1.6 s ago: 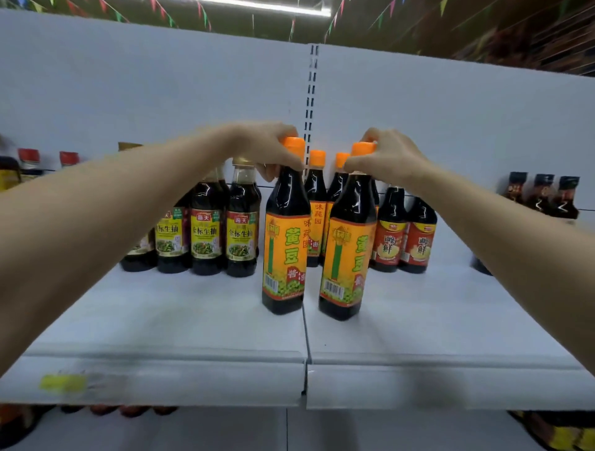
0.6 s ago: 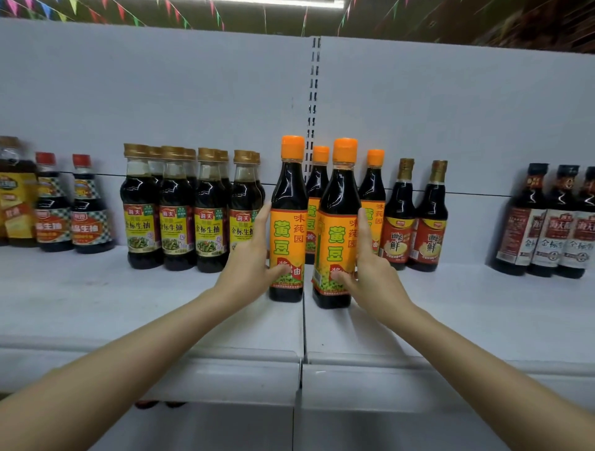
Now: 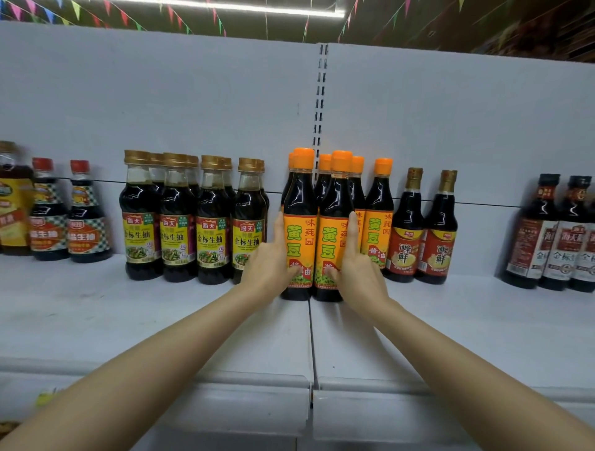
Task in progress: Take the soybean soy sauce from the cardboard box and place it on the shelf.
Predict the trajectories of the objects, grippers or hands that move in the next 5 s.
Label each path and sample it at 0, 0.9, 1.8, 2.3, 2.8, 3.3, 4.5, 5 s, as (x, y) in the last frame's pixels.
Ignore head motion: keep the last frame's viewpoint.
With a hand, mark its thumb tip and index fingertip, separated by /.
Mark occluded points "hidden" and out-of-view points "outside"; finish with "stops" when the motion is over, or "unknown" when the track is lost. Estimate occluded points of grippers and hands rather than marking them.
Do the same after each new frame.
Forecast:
orange-capped soybean soy sauce bottle: (335, 230) (325, 223) stops
left hand: (300, 265)/(278, 206) (293, 255)/(272, 205) (277, 272)/(261, 224) outside unknown
right hand: (327, 265)/(359, 212) (331, 259)/(345, 208) (286, 277)/(297, 228) outside unknown

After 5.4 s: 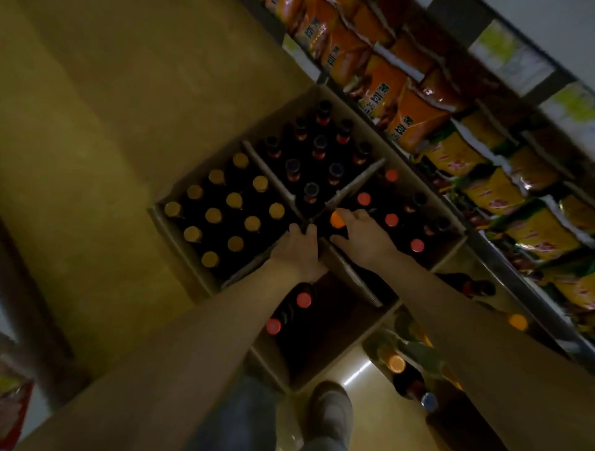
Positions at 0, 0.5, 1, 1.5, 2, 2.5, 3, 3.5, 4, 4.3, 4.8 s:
orange-capped soybean soy sauce bottle: (308, 256) (317, 242) (330, 221) hidden hidden hidden hidden hidden hidden hidden hidden
orange-capped soybean soy sauce bottle: (337, 224) (332, 221) (360, 213) hidden hidden hidden hidden hidden hidden hidden hidden
left hand: (325, 259)/(313, 223) (306, 246)/(311, 223) (338, 207)/(318, 184) unknown
right hand: (330, 235)/(338, 205) (324, 220)/(334, 202) (359, 188)/(377, 177) unknown

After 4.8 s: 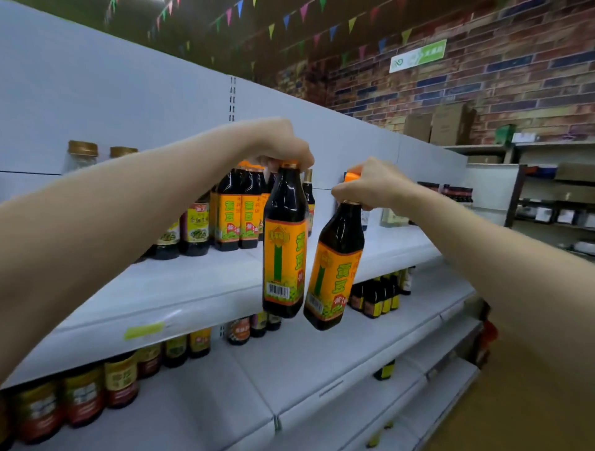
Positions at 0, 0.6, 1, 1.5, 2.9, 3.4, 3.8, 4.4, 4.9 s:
orange-capped soybean soy sauce bottle: (285, 238) (295, 211) (296, 214) (295, 213) (298, 213) (301, 212) (290, 210) (276, 206) (272, 205)
orange-capped soybean soy sauce bottle: (336, 258) (337, 214) (323, 210) (309, 207) (316, 213) (316, 212) (306, 210) (292, 206) (288, 205)
left hand: (302, 168)/(285, 165) (307, 167)/(297, 165) (305, 170)/(295, 168) (300, 172)/(294, 169) (312, 226)/(281, 201) (301, 236)/(287, 196) (292, 233)/(276, 197) (277, 228)/(263, 193) (273, 227)/(260, 192)
right hand: (334, 195)/(350, 195) (336, 171)/(344, 173) (322, 174)/(335, 173) (308, 182)/(320, 185) (317, 239)/(318, 208) (314, 240)/(325, 202) (304, 238)/(316, 203) (293, 231)/(303, 201) (286, 231)/(299, 201)

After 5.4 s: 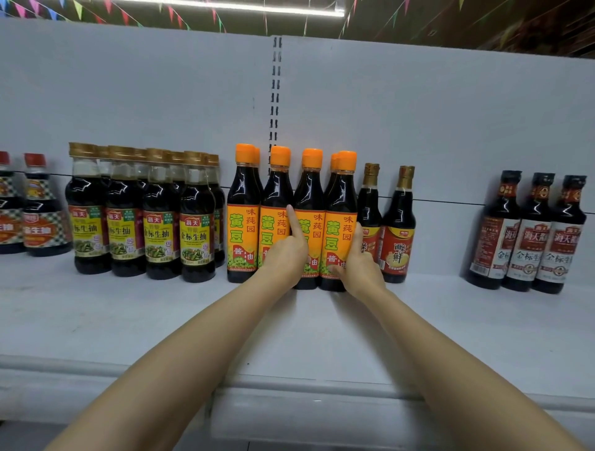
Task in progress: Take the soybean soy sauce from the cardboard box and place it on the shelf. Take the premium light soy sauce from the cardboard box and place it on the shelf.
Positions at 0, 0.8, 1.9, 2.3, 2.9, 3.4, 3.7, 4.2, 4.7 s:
left hand: (303, 257)/(289, 205) (304, 261)/(305, 211) outside unknown
right hand: (332, 264)/(360, 221) (338, 262)/(342, 214) outside unknown

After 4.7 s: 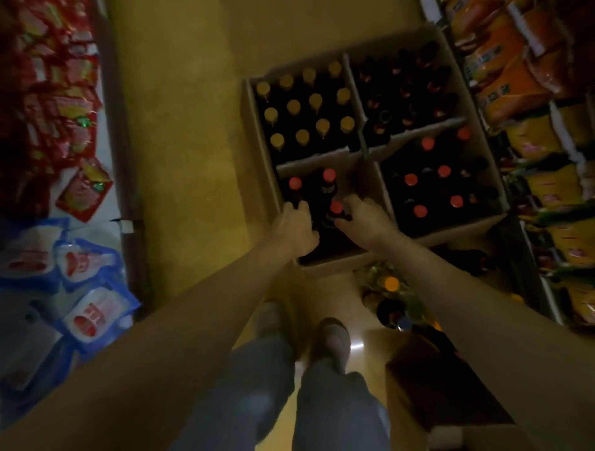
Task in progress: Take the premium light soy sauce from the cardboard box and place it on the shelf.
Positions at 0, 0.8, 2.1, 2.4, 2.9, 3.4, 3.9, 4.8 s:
left hand: (314, 230)/(305, 209) (308, 212)/(310, 197) unknown

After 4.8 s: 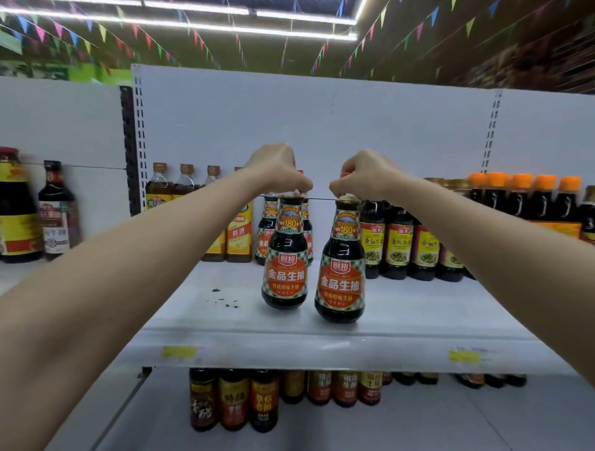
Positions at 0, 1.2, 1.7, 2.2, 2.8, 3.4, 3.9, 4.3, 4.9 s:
red-capped premium light soy sauce bottle: (286, 246) (279, 241) (270, 235) (266, 231) (268, 229) (268, 229) (272, 229) (283, 238) hidden
red-capped premium light soy sauce bottle: (341, 256) (320, 242) (306, 238) (300, 233) (301, 232) (301, 231) (303, 231) (317, 239) hidden
left hand: (307, 187)/(292, 185) (292, 290)/(269, 261) (282, 279)/(263, 261) (278, 273)/(261, 255) (280, 270)/(263, 253) (279, 270)/(262, 255) (272, 267)/(245, 245) (213, 310)/(156, 275) unknown
right hand: (329, 187)/(341, 193) (307, 284)/(333, 259) (296, 275)/(322, 258) (289, 269)/(316, 252) (291, 265)/(317, 249) (291, 266)/(316, 250) (289, 271)/(311, 250) (220, 316)/(245, 266) unknown

